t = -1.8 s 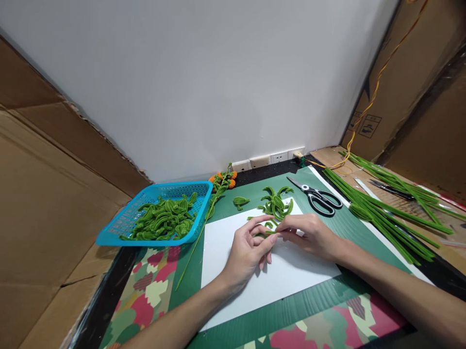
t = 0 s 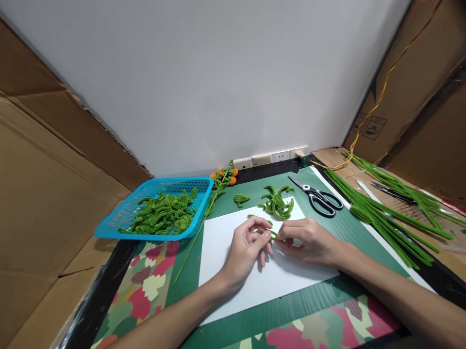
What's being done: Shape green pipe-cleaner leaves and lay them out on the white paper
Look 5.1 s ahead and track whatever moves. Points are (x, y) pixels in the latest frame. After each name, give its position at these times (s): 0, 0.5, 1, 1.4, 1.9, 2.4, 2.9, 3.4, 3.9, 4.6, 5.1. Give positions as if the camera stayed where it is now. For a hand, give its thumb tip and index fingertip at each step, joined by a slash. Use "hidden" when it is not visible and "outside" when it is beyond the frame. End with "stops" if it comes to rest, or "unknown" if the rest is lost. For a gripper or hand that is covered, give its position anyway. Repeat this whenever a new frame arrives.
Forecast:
left hand: (275, 230)/(270, 229) (275, 225)/(274, 231) (272, 224)/(266, 239) (267, 222)/(265, 239) (269, 222)/(266, 238) (266, 220)/(265, 236) stops
right hand: (283, 240)/(281, 249) (281, 237)/(278, 243) (280, 235)/(277, 240) (281, 236)/(278, 243) (281, 235)/(278, 241) (279, 233)/(270, 228) (280, 231)/(271, 230) stops

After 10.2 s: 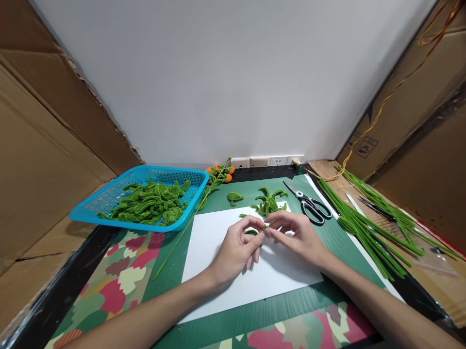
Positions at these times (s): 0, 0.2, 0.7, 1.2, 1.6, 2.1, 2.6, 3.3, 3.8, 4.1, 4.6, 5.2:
right hand: (266, 232)/(264, 225) (267, 230)/(266, 232) (272, 230)/(266, 228) (270, 228)/(267, 231) (267, 229)/(268, 236) (272, 231)/(265, 226) (281, 233)/(269, 236) (273, 233)/(267, 227) (278, 237)/(270, 239) (268, 231)/(268, 244) (278, 230)/(273, 227) (273, 232)/(274, 240)

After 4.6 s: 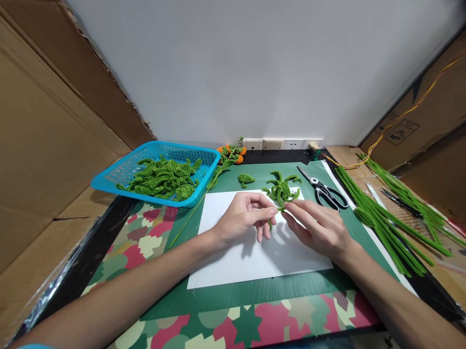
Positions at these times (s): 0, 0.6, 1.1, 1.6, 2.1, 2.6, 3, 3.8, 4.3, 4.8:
short green pipe-cleaner piece: (280, 208) (280, 213) (284, 218) (286, 219) (281, 214) (276, 213) (277, 214) (275, 215) (271, 218) (273, 211)
left hand: (285, 210)/(276, 216) (277, 215)/(277, 219) (284, 219)/(279, 222) (294, 224)/(283, 225) (283, 217)/(279, 221) (282, 216)/(273, 217) (279, 221)/(274, 225) (279, 222)/(272, 224) (277, 221)/(266, 229) (278, 215)/(265, 220)
right hand: (289, 213)/(284, 209) (285, 215)/(284, 222) (290, 216)/(290, 228) (294, 220)/(291, 228) (283, 212)/(291, 230) (282, 215)/(285, 226) (282, 216)/(282, 227) (280, 218)/(278, 221) (278, 220)/(277, 226) (278, 215)/(281, 227)

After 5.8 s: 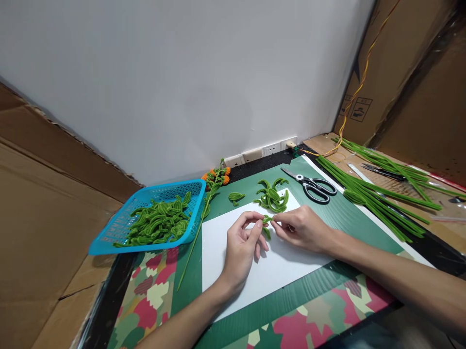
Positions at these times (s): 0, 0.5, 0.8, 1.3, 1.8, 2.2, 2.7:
left hand: (265, 220)/(264, 220) (276, 231)/(277, 240) (270, 226)/(270, 242) (272, 226)/(273, 246) (272, 227)/(273, 249) (253, 216)/(260, 228) (273, 228)/(274, 247)
right hand: (274, 223)/(279, 234) (279, 228)/(290, 236) (275, 228)/(283, 233) (272, 226)/(279, 233) (274, 230)/(278, 234) (271, 215)/(269, 206) (274, 224)/(282, 231)

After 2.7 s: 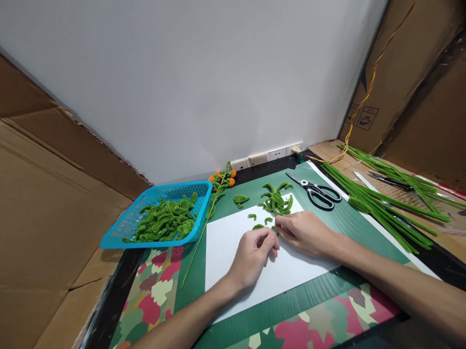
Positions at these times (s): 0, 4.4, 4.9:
long green pipe cleaner: hidden (398, 172) (319, 219)
right hand: (278, 227)/(285, 234) (364, 151)/(349, 150) (326, 187)/(310, 185)

